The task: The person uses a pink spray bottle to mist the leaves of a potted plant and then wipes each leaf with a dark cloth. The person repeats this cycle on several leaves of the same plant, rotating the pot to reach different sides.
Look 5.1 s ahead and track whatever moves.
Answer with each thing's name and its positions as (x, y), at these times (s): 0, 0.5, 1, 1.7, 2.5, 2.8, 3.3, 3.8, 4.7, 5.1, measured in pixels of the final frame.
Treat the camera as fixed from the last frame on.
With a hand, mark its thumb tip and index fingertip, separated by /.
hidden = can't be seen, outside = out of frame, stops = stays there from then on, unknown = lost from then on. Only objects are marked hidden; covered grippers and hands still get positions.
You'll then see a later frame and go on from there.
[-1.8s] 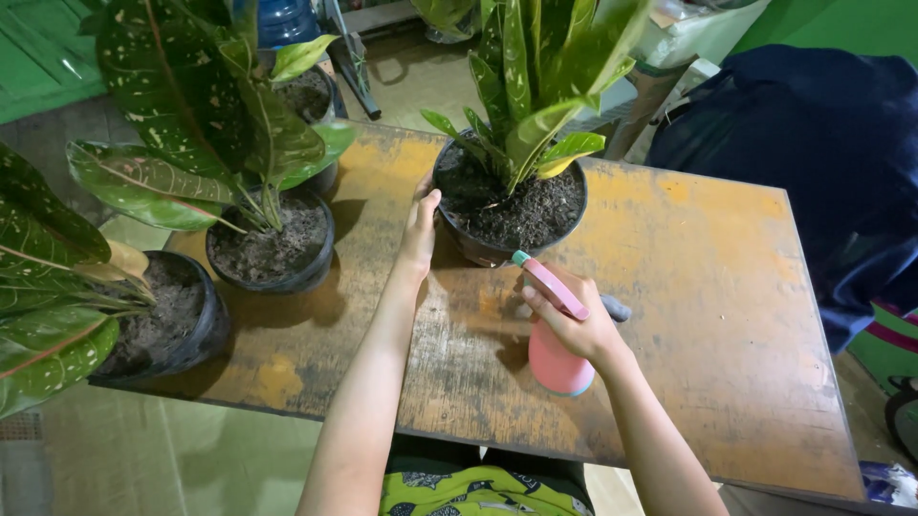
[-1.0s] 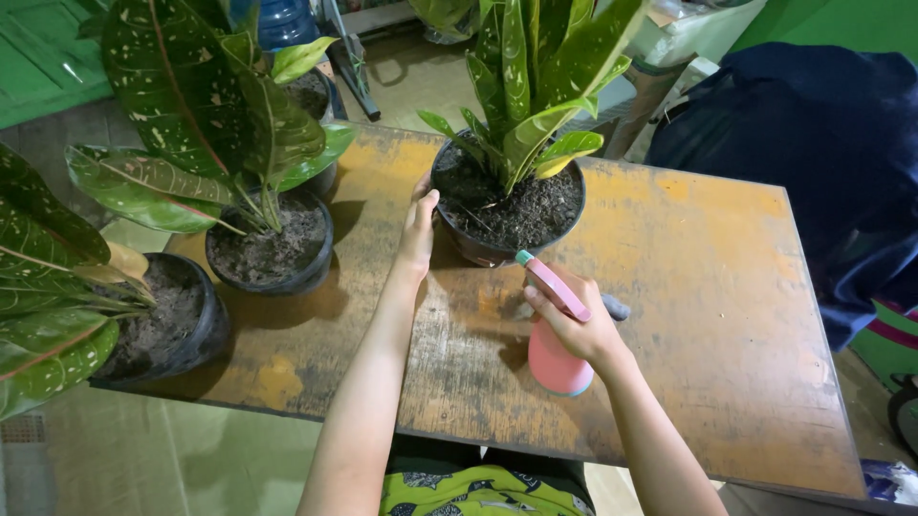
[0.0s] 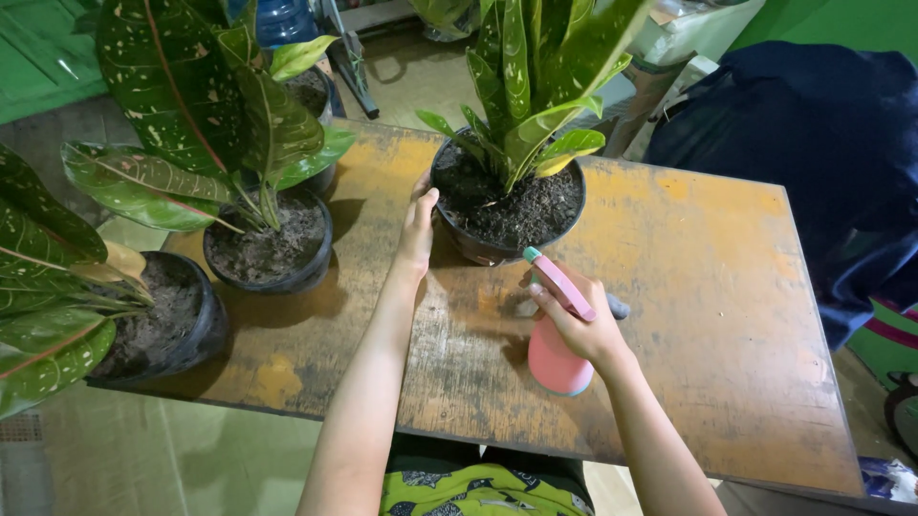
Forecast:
pink spray bottle: (559, 331) (561, 331) (562, 332) (562, 332) (562, 333) (564, 334) (563, 334) (564, 334) (583, 336) (591, 342)
right hand: (535, 290)/(535, 292) (537, 290)/(538, 298) (540, 288)/(542, 298) (542, 286)/(542, 296) (537, 287)/(545, 301) (537, 288)/(545, 303) (542, 287)/(545, 299) (543, 287)/(546, 302) (567, 290)/(565, 303) (566, 295)/(567, 312)

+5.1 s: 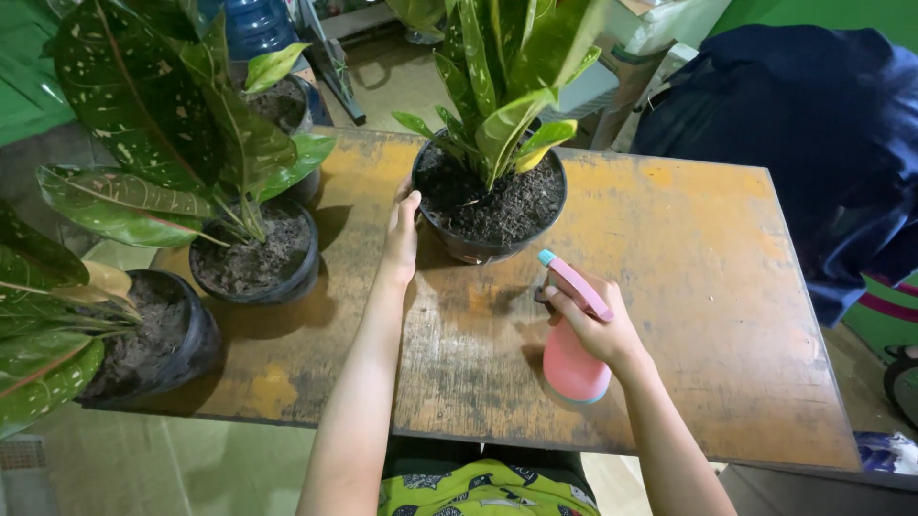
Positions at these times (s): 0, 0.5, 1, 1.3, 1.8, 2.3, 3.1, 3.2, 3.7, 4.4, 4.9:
pink spray bottle: (575, 337) (574, 339) (576, 339) (575, 341) (578, 338) (577, 336) (583, 331) (583, 319) (569, 303) (574, 313) (570, 317)
left hand: (415, 193)/(416, 169) (414, 192)/(416, 169) (414, 192)/(414, 171) (417, 191)/(418, 168) (415, 193)/(417, 172) (416, 191)/(417, 167) (441, 226)/(402, 202) (443, 253)/(383, 194) (493, 274)/(412, 178) (397, 191)/(400, 171) (420, 160)/(428, 127)
right hand: (549, 292)/(551, 308) (539, 299)/(545, 316) (541, 299)/(547, 317) (538, 299)/(544, 317) (548, 293)/(546, 308) (558, 288)/(555, 310) (570, 282)/(564, 279) (569, 271)/(562, 267) (563, 248)/(558, 245) (561, 260)/(561, 256) (555, 260)/(562, 257)

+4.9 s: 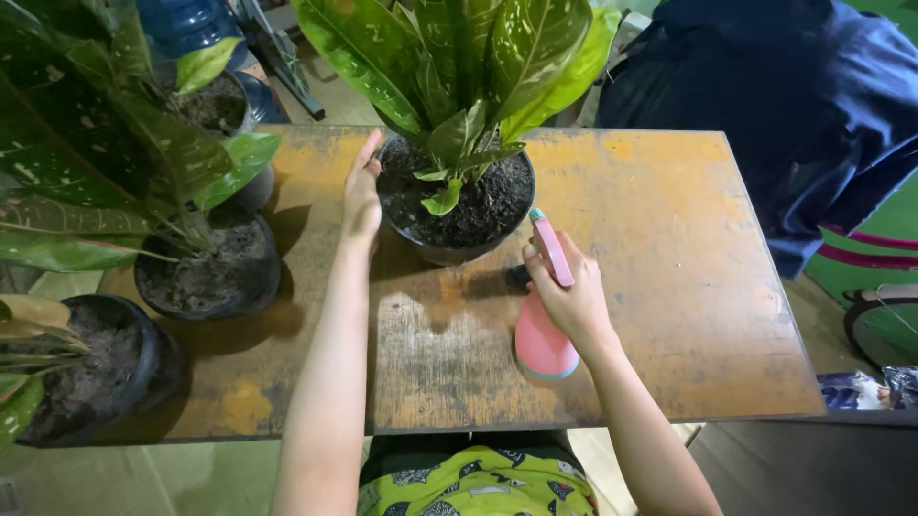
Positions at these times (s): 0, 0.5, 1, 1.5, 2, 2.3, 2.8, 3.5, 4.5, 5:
left hand: (379, 155)/(384, 119) (371, 185)/(361, 152) (358, 181)/(355, 150) (372, 153)/(383, 144) (375, 151)/(384, 140) (374, 152)/(385, 142) (376, 153)/(385, 142) (375, 153)/(386, 143) (368, 152)/(378, 146) (371, 150)/(374, 147)

